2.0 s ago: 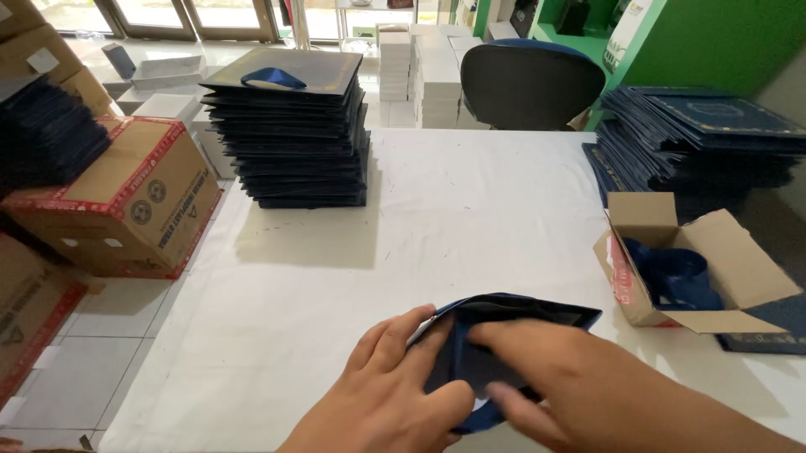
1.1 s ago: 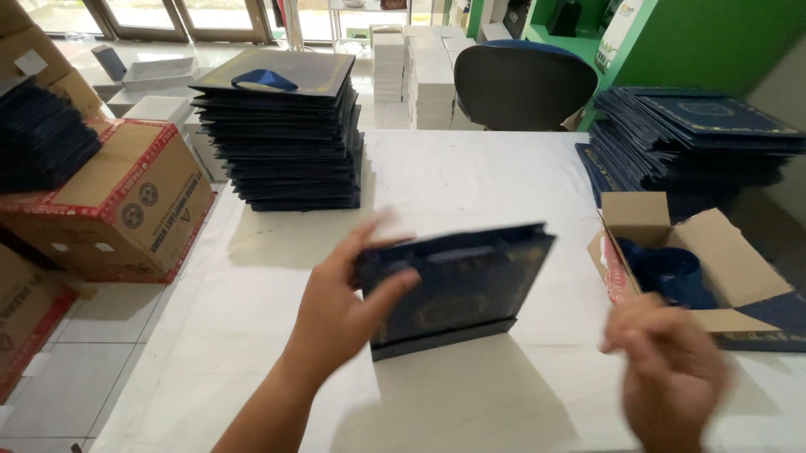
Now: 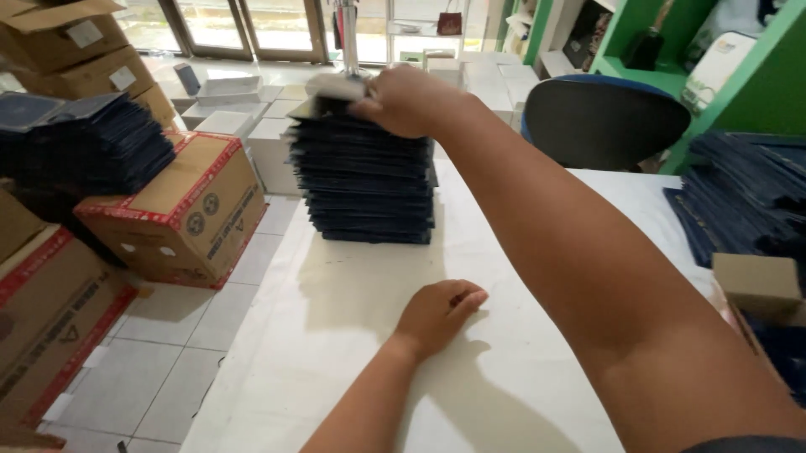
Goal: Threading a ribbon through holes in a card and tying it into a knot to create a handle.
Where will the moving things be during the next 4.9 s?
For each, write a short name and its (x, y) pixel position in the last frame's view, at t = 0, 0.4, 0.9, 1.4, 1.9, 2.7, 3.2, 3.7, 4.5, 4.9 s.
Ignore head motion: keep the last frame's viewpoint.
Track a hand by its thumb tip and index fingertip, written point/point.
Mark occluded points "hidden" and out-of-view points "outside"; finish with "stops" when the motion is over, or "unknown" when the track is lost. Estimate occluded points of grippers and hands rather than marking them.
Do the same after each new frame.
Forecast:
navy paper bag with gold print and ribbon handle: (346, 94) (350, 101) (366, 131) (372, 113) stops
navy paper bag with gold print: outside outside outside outside outside outside outside (524, 413) (514, 403) (518, 414)
blue satin ribbon: hidden hidden hidden hidden hidden hidden hidden hidden outside (520, 310)
left hand: (482, 293)/(483, 301) (483, 298)/(485, 307) (485, 300)/(479, 302) (473, 302)/(467, 313) (462, 304)/(466, 306) (460, 303)/(464, 303) (427, 272)/(433, 265) (546, 441)/(569, 353) (542, 428)/(545, 342) (522, 400)/(498, 270)
right hand: (347, 108)/(372, 109) (331, 129)/(351, 88) (327, 175)/(355, 139) (325, 114)/(355, 65) outside outside outside (690, 381)/(675, 371) outside (550, 369)/(544, 370)

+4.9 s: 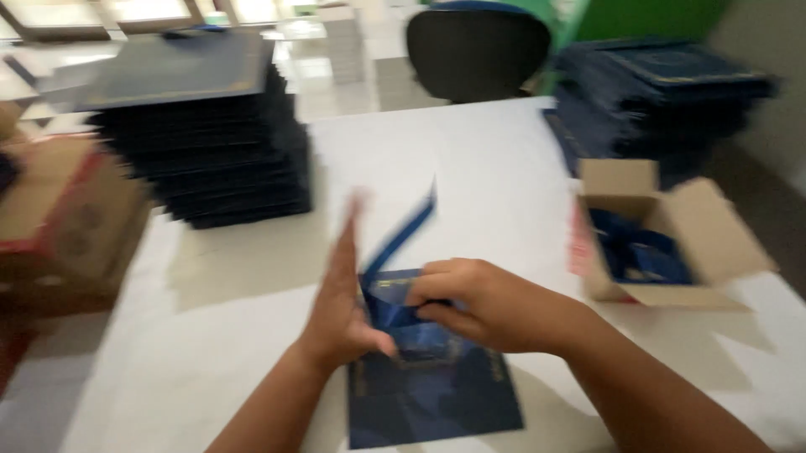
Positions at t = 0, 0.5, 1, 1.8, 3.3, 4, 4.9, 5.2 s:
blue satin ribbon: (388, 258) (431, 263) (484, 229) (477, 220) stops
left hand: (399, 347)/(360, 222) (397, 287)/(399, 291) (412, 289)/(408, 304) (404, 274)/(397, 270) (396, 272)/(397, 265) (395, 280)/(399, 278) (388, 282)/(403, 279) (389, 282)/(400, 277)
right hand: (423, 310)/(420, 312) (468, 229)/(456, 214) (403, 293)/(395, 257) (403, 295)/(382, 255) (407, 270)/(403, 266) (412, 282)/(404, 278) (406, 279)/(399, 274) (406, 276)/(399, 274)

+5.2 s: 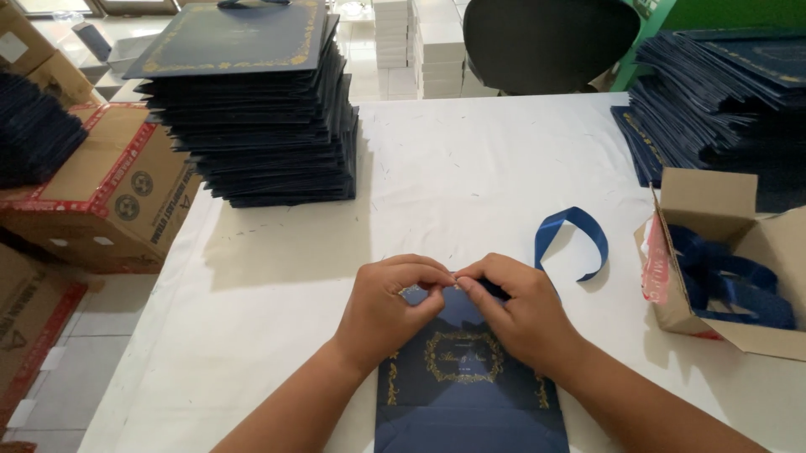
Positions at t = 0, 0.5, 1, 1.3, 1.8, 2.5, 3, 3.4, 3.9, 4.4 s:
navy paper bag with gold print: (467, 367) (467, 367) (467, 367) (467, 367) (457, 382) (453, 415) (461, 423) (460, 425) (460, 421) (458, 414)
blue satin ribbon: (552, 226) (546, 226) (540, 226) (544, 227) (561, 214) (546, 234) (547, 234) (545, 235) (549, 234) (539, 240)
left hand: (440, 288)/(453, 284) (449, 282)/(451, 276) (446, 279)/(452, 294) (446, 271)/(454, 283) (452, 309)/(453, 276) (421, 310)/(444, 331) (445, 330)/(447, 328) (447, 333)/(448, 331) (446, 335)/(446, 331) (437, 322)/(441, 317)
right hand: (459, 283)/(451, 279) (462, 275)/(458, 277) (462, 285)/(458, 282) (463, 288)/(460, 284) (487, 260)/(487, 259) (460, 329)/(467, 335) (470, 337)/(477, 343) (469, 338)/(475, 345) (460, 342)/(470, 348) (447, 361)/(458, 321)

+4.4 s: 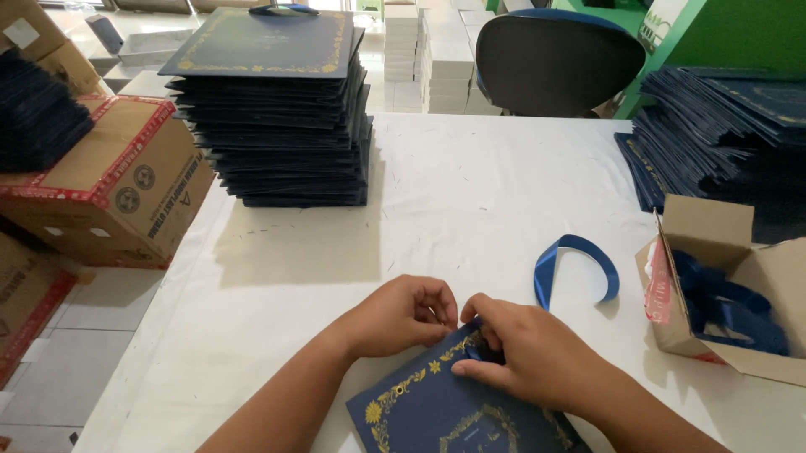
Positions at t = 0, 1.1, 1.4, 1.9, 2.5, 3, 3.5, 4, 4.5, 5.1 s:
navy paper bag with gold print: (469, 423) (461, 396) stops
blue satin ribbon: (550, 257) (448, 258) (452, 243) (472, 284) (456, 306) (464, 332) (455, 319) (471, 316) (480, 316) (488, 325)
left hand: (447, 332)/(452, 327) (455, 264)/(462, 272) (397, 227)/(394, 219) (437, 254)/(454, 290) (434, 281)/(416, 308) (480, 342)/(459, 341) (465, 313)/(451, 325) (453, 305)/(463, 278) (469, 305)/(463, 261) (456, 290)/(461, 269)
right hand: (455, 370)/(467, 332) (481, 300)/(491, 308) (446, 310)/(441, 266) (468, 312)/(451, 342) (502, 318)/(481, 339) (493, 317)/(476, 285) (466, 316)/(449, 288) (494, 315)/(468, 279) (477, 310)/(464, 276) (480, 295)/(476, 295)

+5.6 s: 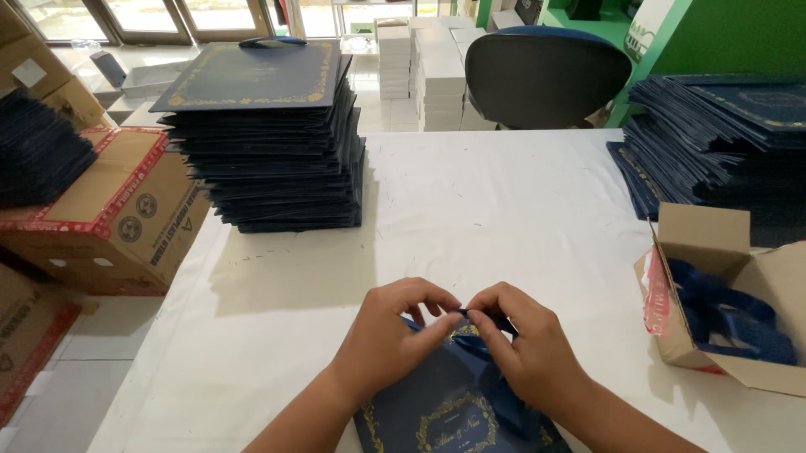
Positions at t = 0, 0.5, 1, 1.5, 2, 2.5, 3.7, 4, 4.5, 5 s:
navy paper bag with gold print: (456, 418) (456, 418) (456, 418) (456, 418) (456, 418) (458, 420) (492, 404) stops
blue satin ribbon: (494, 371) (493, 369) (482, 365) (476, 356) (485, 365) (488, 355) (559, 340) (562, 338) (568, 337) (546, 336)
left hand: (457, 314)/(460, 316) (453, 315)/(456, 315) (441, 318)/(455, 316) (447, 321)/(459, 319) (456, 314)/(454, 325) (448, 316)/(436, 331) (437, 339)/(442, 346) (436, 338)/(442, 346) (423, 326)/(442, 338) (409, 311)/(419, 308)
right hand: (473, 313)/(467, 317) (470, 317)/(465, 314) (469, 325)/(467, 323) (468, 308)/(459, 319) (466, 314)/(463, 313) (469, 314)/(471, 314) (460, 355)/(465, 358) (456, 350)/(462, 357) (450, 350)/(463, 359) (430, 382)/(444, 353)

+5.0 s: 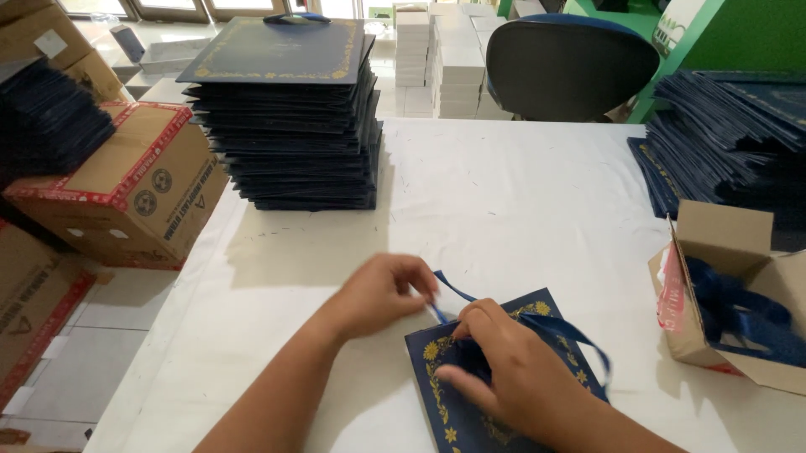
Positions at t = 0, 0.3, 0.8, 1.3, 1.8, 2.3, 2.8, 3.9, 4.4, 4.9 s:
navy paper bag with gold print: (506, 395) (490, 408) (520, 414) (505, 399) (512, 409) (468, 429) stops
blue satin ribbon: (560, 328) (416, 293) (493, 370) (476, 358) (485, 367) (472, 389) (471, 359) (463, 350) (460, 329) (461, 332)
left hand: (423, 297)/(433, 295) (393, 248)/(389, 224) (441, 320)/(417, 332) (444, 295)/(437, 295) (437, 304)/(426, 316) (441, 307)/(429, 319) (437, 294)/(431, 302) (452, 268)/(441, 267) (439, 247)/(439, 231) (436, 239)/(440, 235)
right hand: (442, 367)/(457, 340) (454, 357)/(459, 311) (476, 326)/(487, 321) (509, 256)/(503, 261) (499, 300)/(500, 299) (498, 324)/(501, 331) (502, 288)/(505, 295) (472, 280)/(492, 280) (460, 257)/(449, 256) (465, 262)/(457, 261)

